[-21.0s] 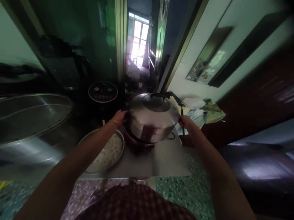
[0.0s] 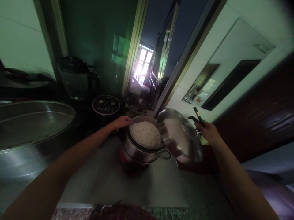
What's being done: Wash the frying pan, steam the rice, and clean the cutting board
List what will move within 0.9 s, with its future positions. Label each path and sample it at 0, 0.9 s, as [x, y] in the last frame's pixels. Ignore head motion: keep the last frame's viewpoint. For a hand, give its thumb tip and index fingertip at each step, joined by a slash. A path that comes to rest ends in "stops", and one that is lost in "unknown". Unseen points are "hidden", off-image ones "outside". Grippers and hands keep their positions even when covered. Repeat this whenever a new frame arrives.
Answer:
left hand: [130, 123]/[131, 123] [87, 146]/[90, 146]

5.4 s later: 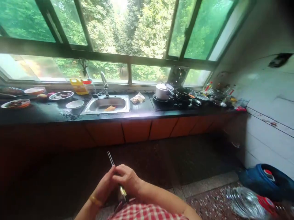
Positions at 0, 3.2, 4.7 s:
left hand: [116, 160]/[124, 163] outside outside

